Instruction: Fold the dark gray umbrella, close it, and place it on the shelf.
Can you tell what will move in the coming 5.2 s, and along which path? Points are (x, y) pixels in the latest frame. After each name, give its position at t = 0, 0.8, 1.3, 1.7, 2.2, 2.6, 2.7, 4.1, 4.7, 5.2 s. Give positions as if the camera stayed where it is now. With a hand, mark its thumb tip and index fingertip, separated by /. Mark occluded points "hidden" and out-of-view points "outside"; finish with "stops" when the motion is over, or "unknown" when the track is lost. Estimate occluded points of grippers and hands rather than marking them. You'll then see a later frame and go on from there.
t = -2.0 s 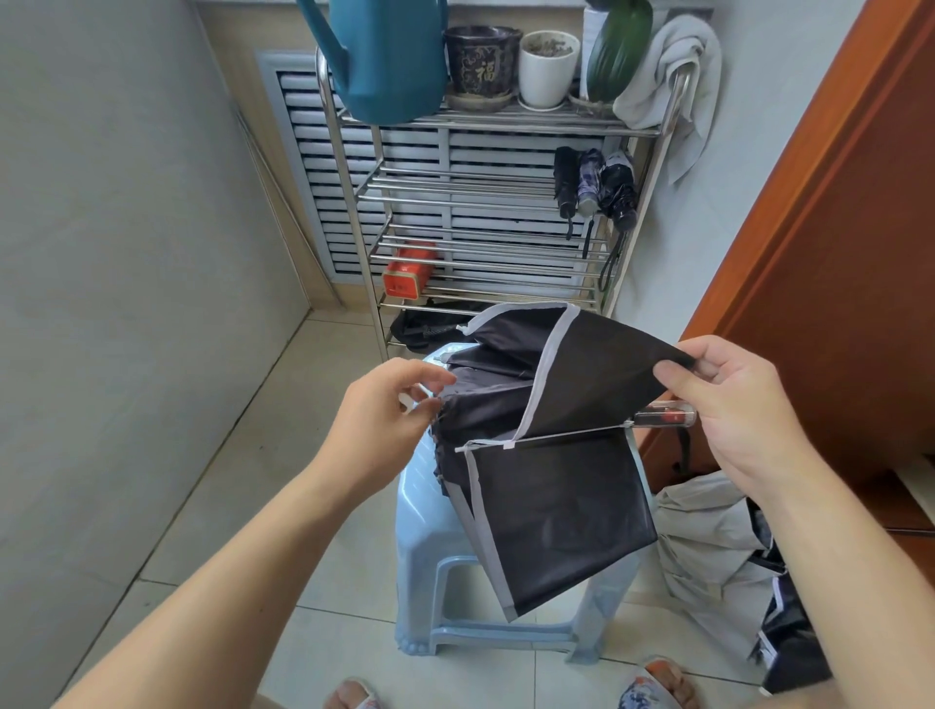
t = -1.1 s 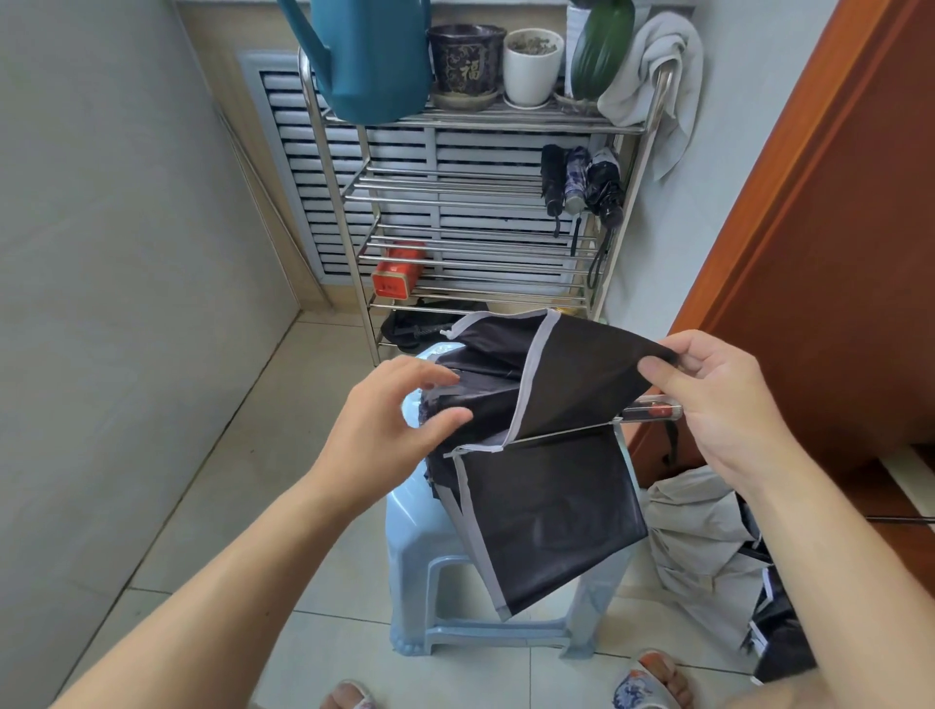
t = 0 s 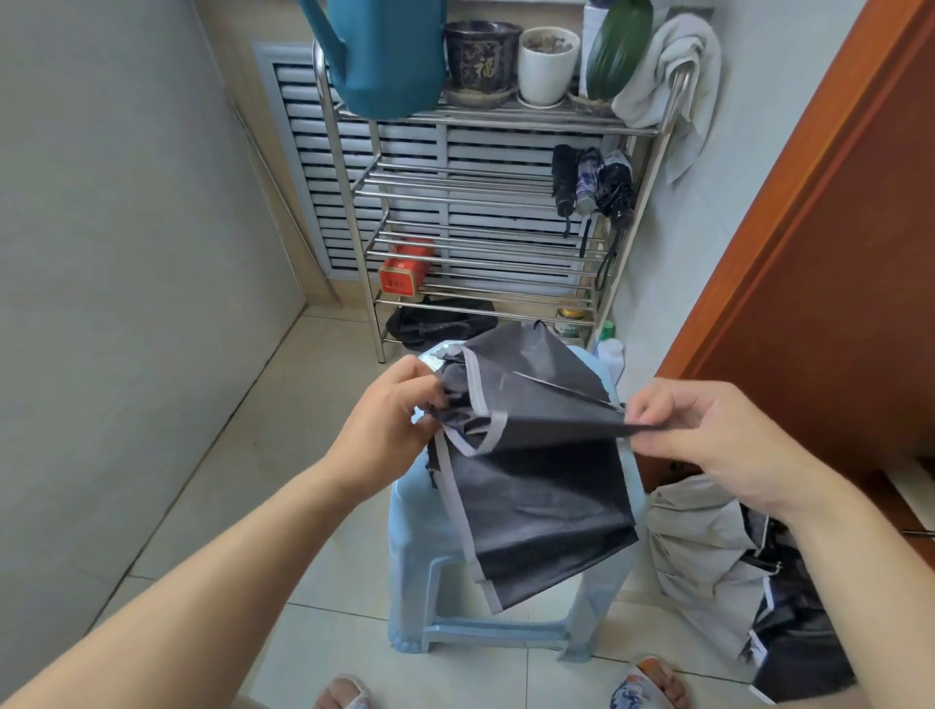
dark gray folding umbrella: (529, 439) (527, 438) (522, 448) (522, 431) (522, 434) (536, 441) (539, 446) (547, 447) (546, 453) (560, 455)
left hand: (425, 419)/(438, 416) (454, 382)/(435, 416) (444, 434)/(433, 402) (443, 439)/(442, 394) (468, 417)/(442, 456) (532, 419)/(512, 356) (534, 396)/(495, 324) (465, 435)/(516, 391) (463, 419)/(523, 380) (464, 427)/(511, 378)
right hand: (629, 448)/(648, 442) (597, 405)/(597, 381) (660, 405)/(654, 432) (655, 401)/(656, 400) (578, 445)/(604, 469) (590, 411)/(566, 365) (587, 415)/(554, 377) (570, 428)/(572, 382) (577, 439)/(576, 366) (597, 440)/(599, 373)

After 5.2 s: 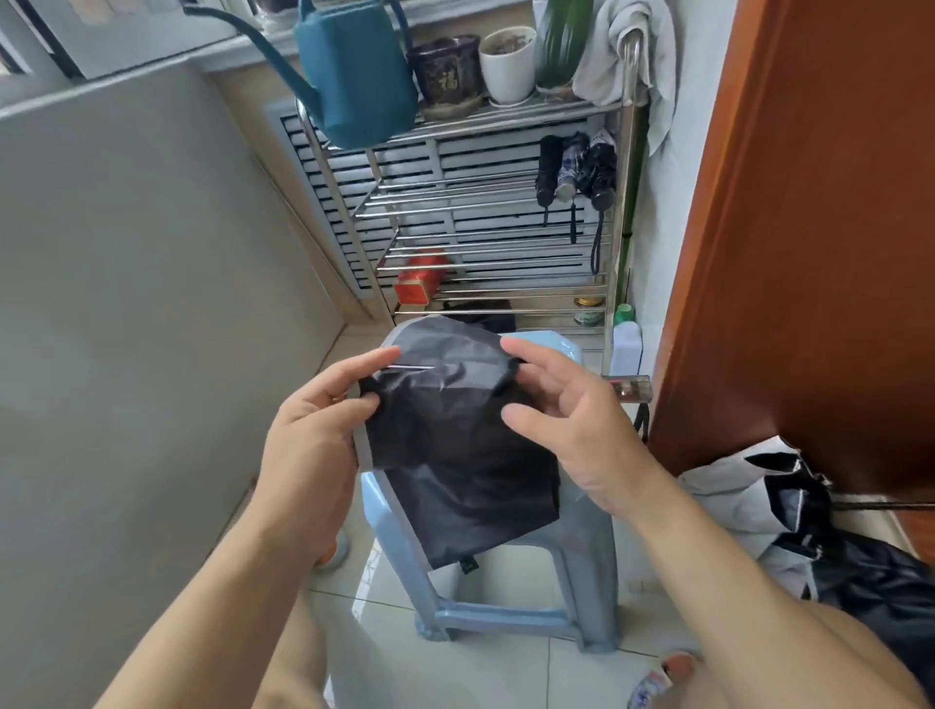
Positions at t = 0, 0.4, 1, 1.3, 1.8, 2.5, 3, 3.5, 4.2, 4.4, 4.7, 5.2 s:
dark gray folding umbrella: (460, 427) (466, 430) (463, 429) (461, 434) (468, 435) (465, 430) (442, 457) (448, 427) (460, 427) (451, 430) (461, 434) (462, 435)
left hand: (369, 407)/(400, 359) (380, 408)/(427, 376) (370, 410)/(394, 374) (369, 417)/(399, 381) (394, 391)/(405, 361) (341, 427)/(350, 430) (384, 431)/(380, 418) (405, 439)/(406, 410) (383, 431)/(382, 396) (384, 427)/(388, 382) (385, 422)/(391, 375) (382, 426)/(385, 400)
right hand: (501, 411)/(499, 348) (548, 370)/(529, 360) (520, 421)/(511, 356) (506, 413)/(515, 348) (533, 410)/(527, 356) (541, 527)/(547, 505) (427, 403)/(397, 386) (460, 358)/(420, 373) (560, 384)/(560, 375) (567, 430)/(562, 440) (555, 458)/(560, 429) (539, 489)/(554, 452)

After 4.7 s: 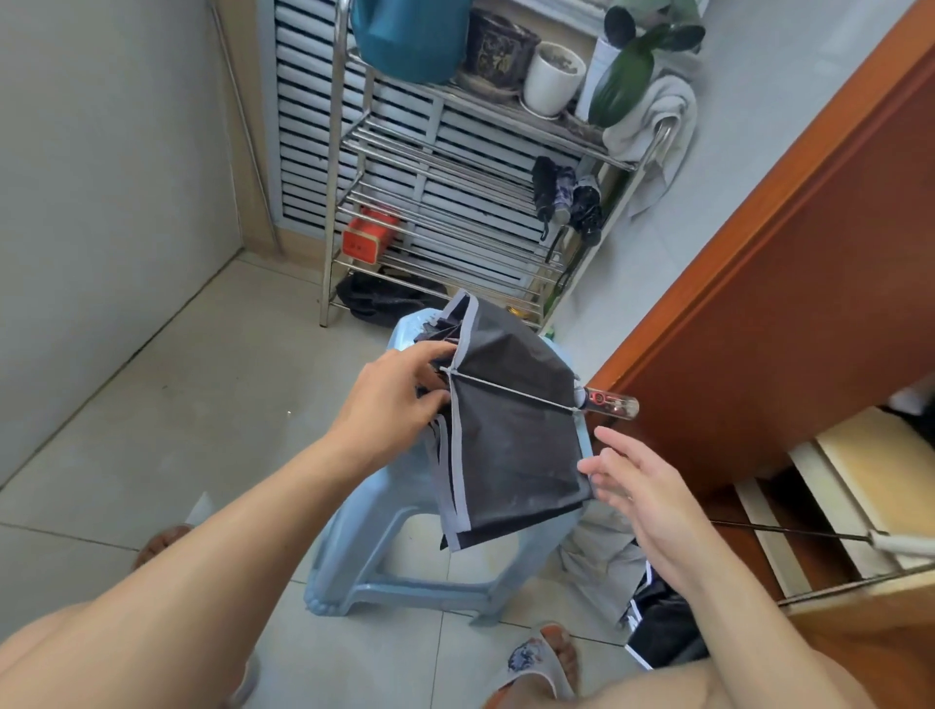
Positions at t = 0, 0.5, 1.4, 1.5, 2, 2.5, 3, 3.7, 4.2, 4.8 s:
dark gray folding umbrella: (514, 417) (513, 418) (517, 423) (514, 422) (513, 420) (513, 422) (514, 421) (507, 413) (485, 423) (487, 419)
left hand: (439, 388)/(463, 343) (432, 391)/(450, 366) (422, 388)/(423, 389) (428, 382)/(422, 393) (442, 391)/(439, 398) (430, 411)/(423, 400) (450, 444)/(425, 420) (414, 391)/(412, 375) (433, 412)/(435, 410) (440, 394)/(404, 392)
right hand: (598, 454)/(594, 431) (574, 478)/(581, 448) (605, 482)/(600, 461) (602, 479)/(597, 463) (587, 485)/(590, 486) (590, 495)/(582, 489) (590, 495)/(586, 482) (589, 441)/(588, 434) (468, 381)/(478, 384) (502, 367)/(495, 363)

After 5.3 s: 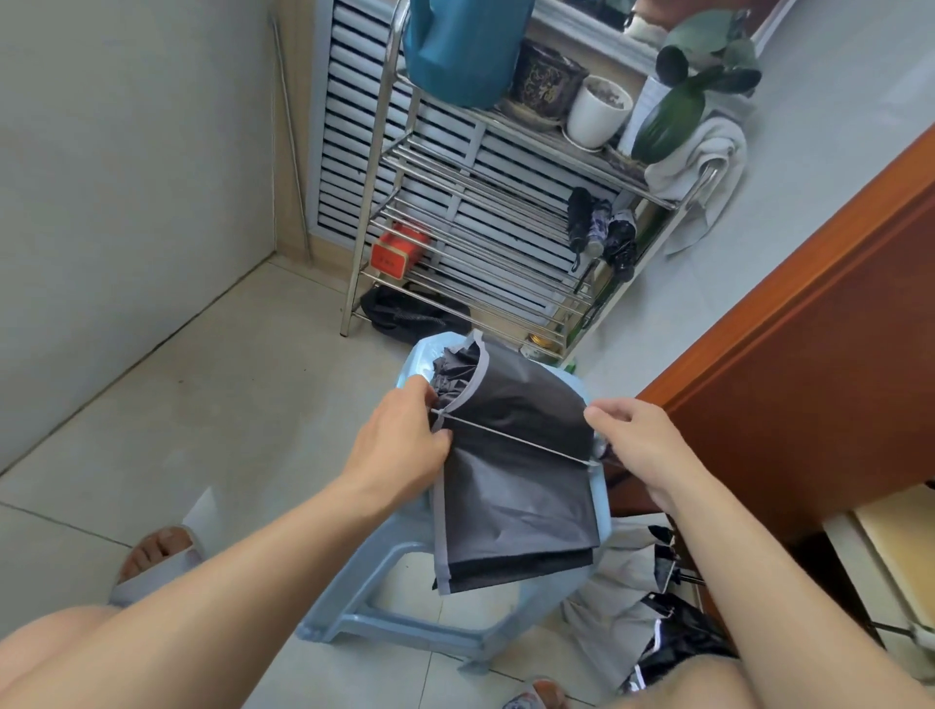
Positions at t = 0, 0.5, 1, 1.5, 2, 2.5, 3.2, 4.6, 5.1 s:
dark gray folding umbrella: (517, 456) (511, 445) (512, 439) (529, 449) (530, 457) (533, 461) (534, 466) (544, 462) (530, 448)
left hand: (441, 423)/(435, 403) (427, 412)/(444, 398) (421, 398)/(450, 385) (475, 379)/(480, 395) (503, 424)/(500, 430) (505, 383)/(523, 332) (490, 381)/(520, 351) (500, 376)/(523, 350) (454, 392)/(459, 381)
right hand: (587, 407)/(583, 404) (581, 397)/(585, 383) (579, 405)/(589, 372) (631, 423)/(632, 396) (625, 477)/(615, 437) (605, 455)/(603, 448) (615, 408)/(596, 428) (632, 418)/(638, 389) (645, 410)/(647, 392)

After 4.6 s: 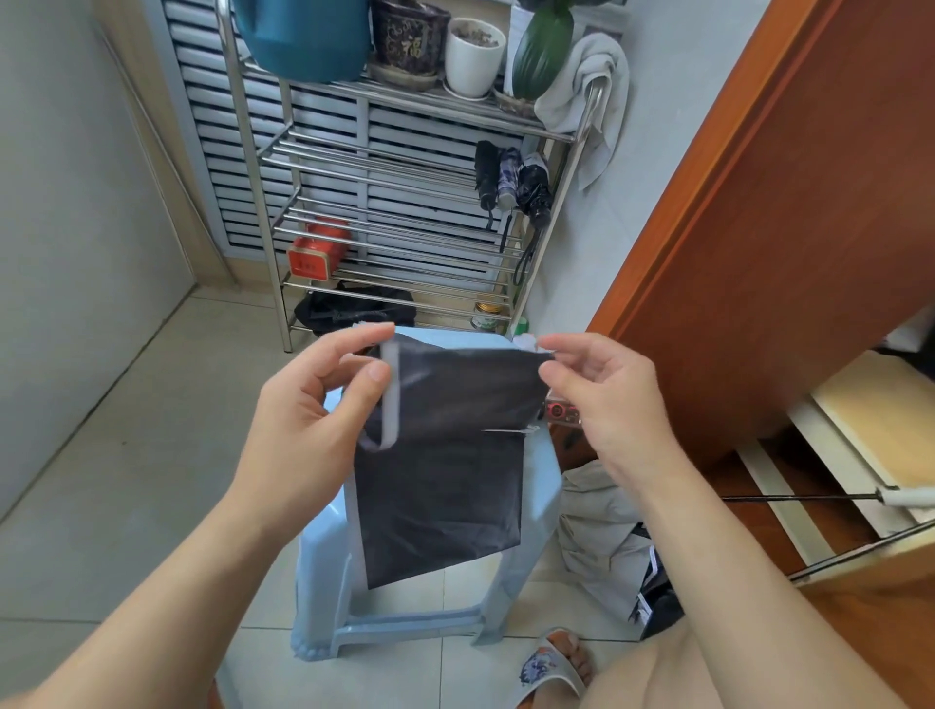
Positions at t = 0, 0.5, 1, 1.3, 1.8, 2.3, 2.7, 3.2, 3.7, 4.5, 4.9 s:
dark gray folding umbrella: (450, 439) (446, 426) (448, 420) (445, 427) (446, 429) (447, 428) (447, 429) (446, 417) (443, 419) (436, 440) (436, 434)
left hand: (375, 364)/(389, 330) (357, 388)/(357, 376) (358, 391)/(352, 374) (363, 389)/(363, 350) (363, 376)/(355, 318) (355, 386)/(361, 367) (354, 359)/(356, 373) (370, 408)/(343, 369) (368, 385)/(373, 359) (336, 415)/(345, 412) (331, 413)/(343, 413)
right hand: (541, 369)/(538, 338) (555, 356)/(548, 338) (547, 348)/(546, 315) (542, 354)/(536, 325) (551, 361)/(542, 335) (552, 356)/(545, 331) (554, 355)/(548, 331) (552, 354)/(550, 338) (548, 363)/(540, 341) (484, 408)/(488, 383) (497, 511)/(481, 526)

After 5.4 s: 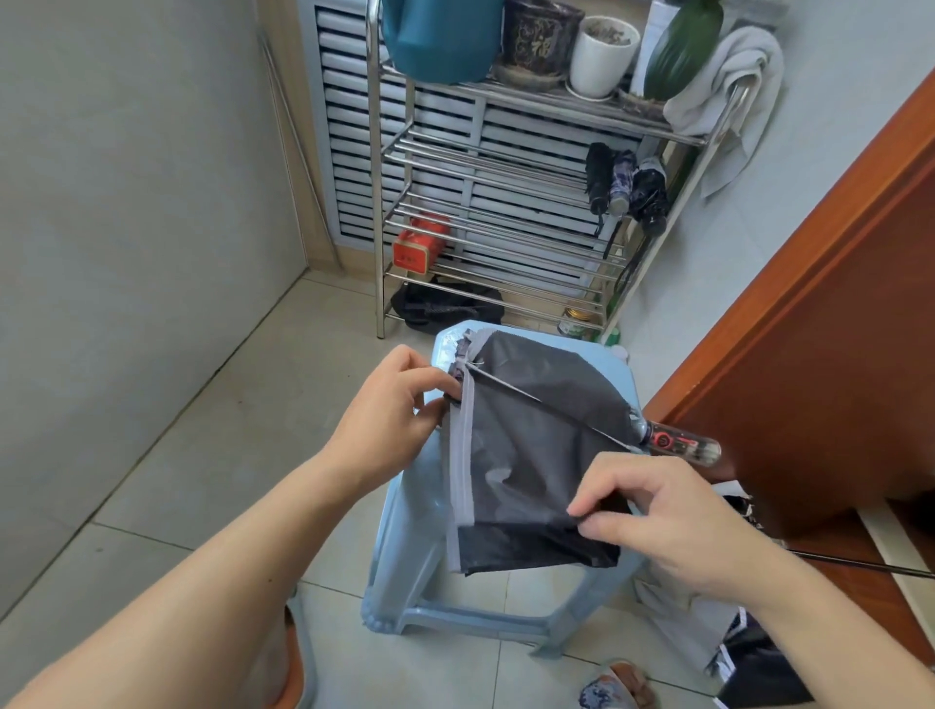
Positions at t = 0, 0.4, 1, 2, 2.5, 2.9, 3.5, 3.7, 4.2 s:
dark gray folding umbrella: (536, 436) (543, 433) (538, 438) (538, 446) (550, 446) (559, 447) (558, 448) (561, 446) (551, 431)
left hand: (447, 400)/(465, 399) (444, 391)/(473, 394) (458, 415)/(448, 433) (459, 421)/(447, 415) (509, 353)/(496, 299) (520, 397)/(517, 314) (504, 391)/(522, 310) (507, 389)/(523, 308) (457, 415)/(474, 413)
right hand: (583, 522)/(573, 517) (621, 430)/(610, 419) (618, 392)/(624, 371) (618, 453)/(618, 378) (649, 428)/(622, 373) (648, 397)/(651, 353) (666, 406)/(673, 355) (672, 385)/(667, 367) (679, 380)/(665, 374)

